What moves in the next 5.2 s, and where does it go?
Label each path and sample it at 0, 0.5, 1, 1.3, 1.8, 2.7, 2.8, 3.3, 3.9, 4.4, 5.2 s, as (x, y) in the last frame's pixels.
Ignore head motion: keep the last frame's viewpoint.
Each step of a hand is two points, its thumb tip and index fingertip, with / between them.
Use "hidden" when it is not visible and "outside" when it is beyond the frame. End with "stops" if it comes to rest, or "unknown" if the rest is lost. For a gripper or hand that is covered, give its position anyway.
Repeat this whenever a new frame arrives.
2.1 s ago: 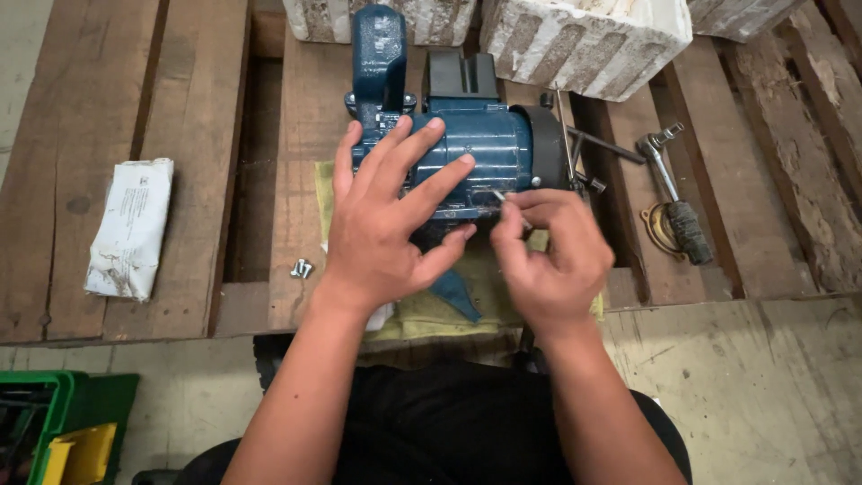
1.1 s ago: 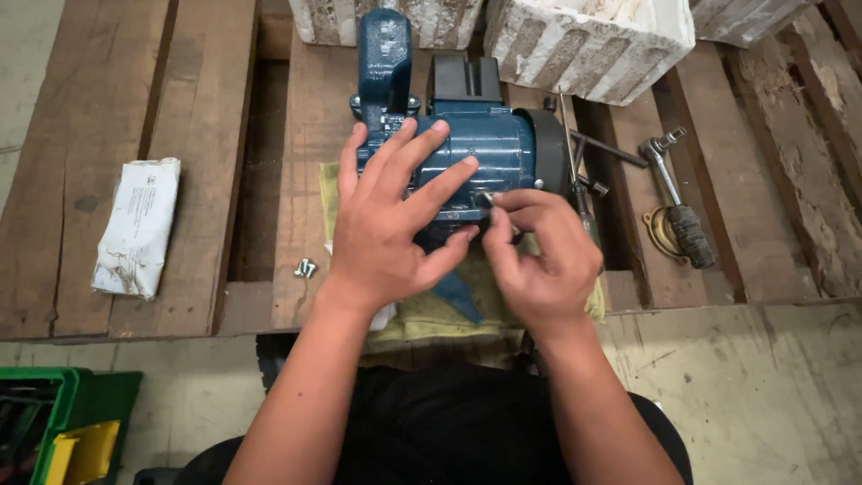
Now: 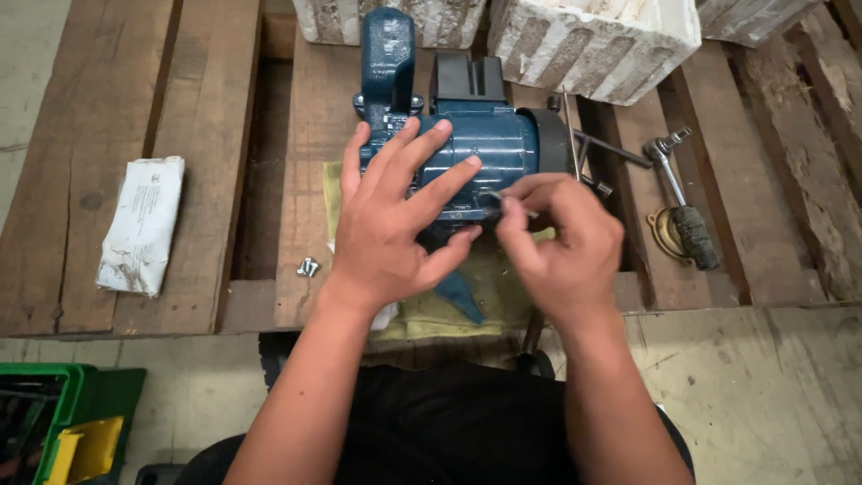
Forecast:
thin metal pin: (512, 203) (504, 200) (512, 204) (515, 201) (545, 166) (552, 153) (549, 151) (548, 158) (549, 152) (549, 159) (547, 170)
left hand: (479, 224)/(476, 164) (479, 224)/(475, 165) (479, 225)/(474, 164) (480, 225)/(475, 166) (483, 226)/(493, 193) (484, 225)/(491, 202) stops
right hand: (513, 200)/(522, 219) (505, 198)/(519, 215) (515, 202)/(526, 224) (518, 197)/(525, 220) (552, 166)/(566, 186) (545, 153)/(567, 164) (544, 151)/(567, 162) (539, 156)/(565, 167) (540, 149)/(568, 161) (542, 157)/(568, 169) (543, 168)/(564, 180)

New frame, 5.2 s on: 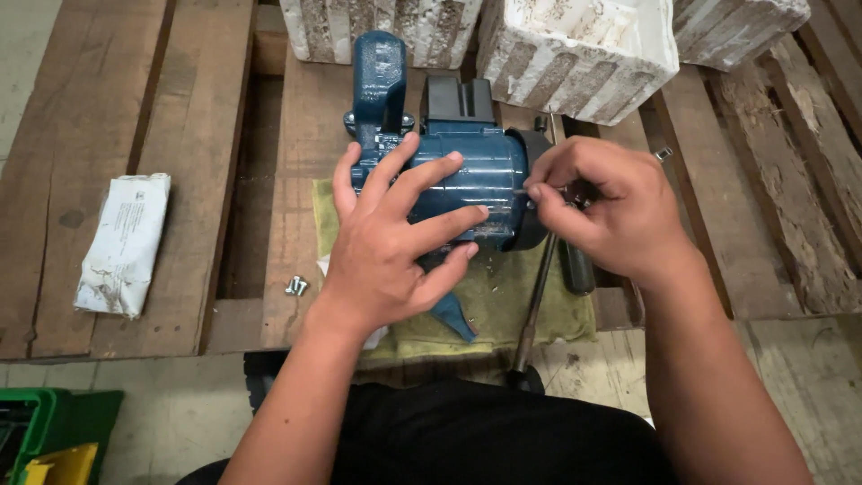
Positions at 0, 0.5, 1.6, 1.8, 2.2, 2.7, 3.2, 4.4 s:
thin metal pin: (536, 190) (534, 194) (530, 165) (524, 132) (537, 192) (526, 195) (519, 215) (481, 216)
left hand: (474, 244)/(484, 221) (476, 245)/(482, 220) (474, 246)/(481, 222) (473, 245)/(481, 222) (473, 245)/(478, 225) (468, 247)/(463, 198) (469, 249)/(468, 191) (472, 247)/(473, 189)
right hand: (533, 188)/(553, 200) (529, 191)/(554, 201) (529, 163)/(550, 168) (527, 137)/(537, 140) (535, 189)/(557, 199) (530, 187)/(545, 198) (521, 210)/(540, 231) (491, 216)/(511, 231)

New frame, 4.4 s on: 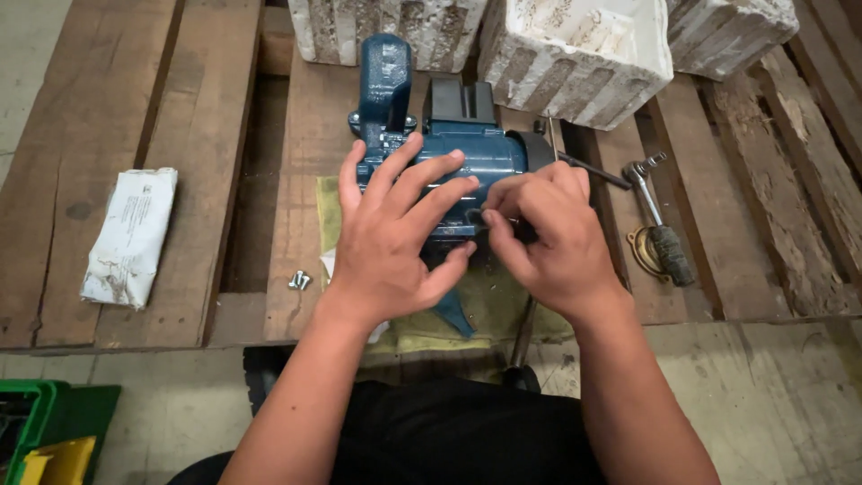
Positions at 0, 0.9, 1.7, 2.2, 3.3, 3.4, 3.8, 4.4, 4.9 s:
thin metal pin: (482, 213) (506, 230) (497, 228) (504, 225) (544, 217) (579, 225) (480, 269) (468, 279) (468, 279)
blue-backed sandpaper piece: (451, 311) (451, 311) (451, 311) (451, 311) (451, 311) (451, 311) (451, 311) (442, 296) (522, 204)
left hand: (473, 242)/(475, 187) (465, 242)/(477, 189) (469, 242)/(476, 187) (468, 242)/(478, 189) (498, 238)/(476, 195) (496, 224)/(476, 200) (464, 264)/(476, 218) (449, 252)/(457, 232) (443, 252)/(450, 233)
right hand: (491, 214)/(510, 228) (510, 232)/(517, 240) (508, 233)/(516, 247) (514, 232)/(516, 245) (554, 222)/(560, 238) (592, 223)/(602, 247) (479, 273)/(481, 268) (453, 332)/(436, 309) (544, 241)/(531, 217)

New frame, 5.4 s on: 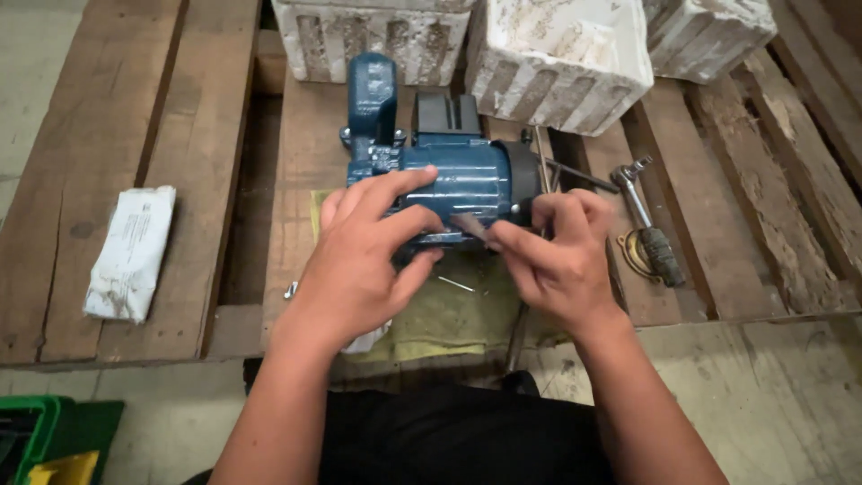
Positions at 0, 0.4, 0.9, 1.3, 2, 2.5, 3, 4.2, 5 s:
blue-backed sandpaper piece: (473, 226) (474, 230) (467, 227) (558, 195) (461, 220) (531, 168) (583, 154) (582, 178) (312, 248)
left hand: (434, 256)/(434, 240) (433, 255)/(430, 242) (434, 254)/(435, 238) (432, 258)/(426, 245) (432, 256)/(424, 245) (431, 255)/(421, 246) (489, 250)/(485, 175) (387, 240)/(382, 165) (362, 244)/(363, 168)
right hand: (504, 236)/(492, 232) (500, 235)/(494, 235) (473, 240)/(471, 235) (581, 215)/(575, 215) (493, 217)/(485, 215) (561, 188)/(555, 183) (591, 181)/(592, 175) (593, 195)/(589, 183) (386, 255)/(383, 250)

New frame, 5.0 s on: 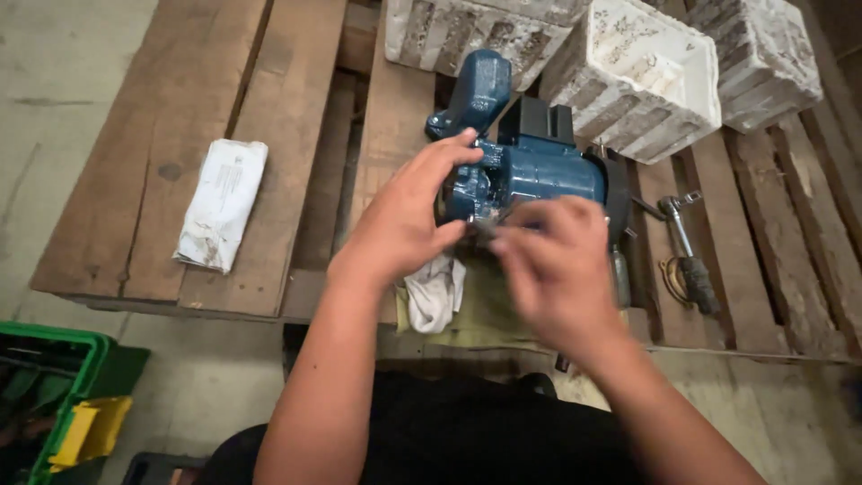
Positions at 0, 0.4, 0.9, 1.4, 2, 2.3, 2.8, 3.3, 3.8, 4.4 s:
blue-backed sandpaper piece: (488, 228) (455, 213) (593, 205) (509, 266) (507, 251) (478, 251) (488, 253) (540, 265) (505, 255) (482, 247)
left hand: (459, 230)/(482, 158) (468, 229)/(483, 161) (463, 231)/(484, 165) (470, 236)/(485, 157) (466, 231)/(483, 157) (466, 233)/(483, 159) (469, 232)/(486, 161) (483, 247)/(493, 158) (473, 241)/(491, 155) (466, 242)/(491, 157)
right hand: (498, 245)/(494, 239) (467, 220)/(471, 203) (613, 198)/(612, 189) (521, 269)/(518, 265) (528, 263)/(511, 254) (484, 261)/(481, 259) (493, 265)/(490, 262) (548, 282)/(547, 275) (512, 273)/(502, 260) (488, 278)/(481, 254)

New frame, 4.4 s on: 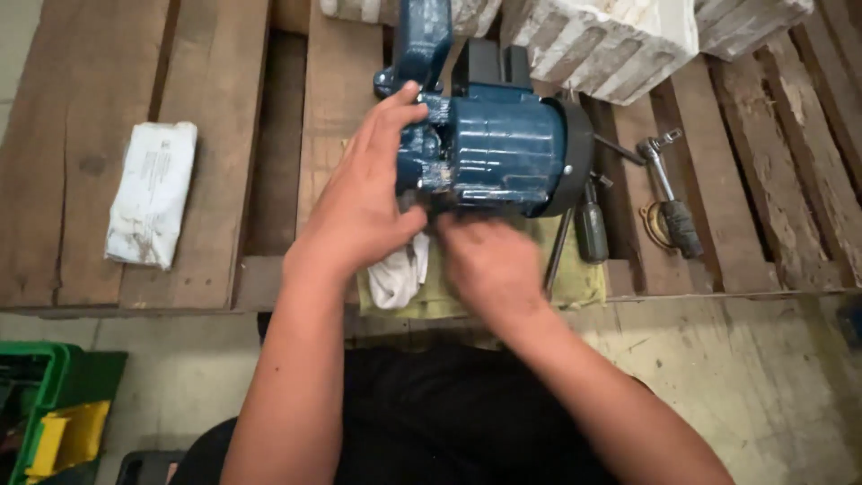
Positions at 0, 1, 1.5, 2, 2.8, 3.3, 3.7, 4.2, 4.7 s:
blue-backed sandpaper piece: (443, 213) (516, 262) (489, 238) (488, 216) (502, 215) (497, 217) (504, 214) (508, 212) (518, 211)
left hand: (416, 210)/(429, 112) (422, 232)/(396, 143) (481, 243)/(484, 238) (473, 209)/(462, 219) (474, 222)/(471, 230) (473, 217)/(466, 226) (487, 224)/(476, 225) (477, 223)/(468, 220) (487, 235)/(476, 232)
right hand: (453, 245)/(442, 220) (518, 271)/(547, 286) (500, 236)/(519, 235) (503, 201)/(555, 205) (508, 208)/(545, 203) (516, 212)/(548, 203) (525, 204)/(585, 207) (515, 206)/(583, 194) (505, 210)/(574, 197)

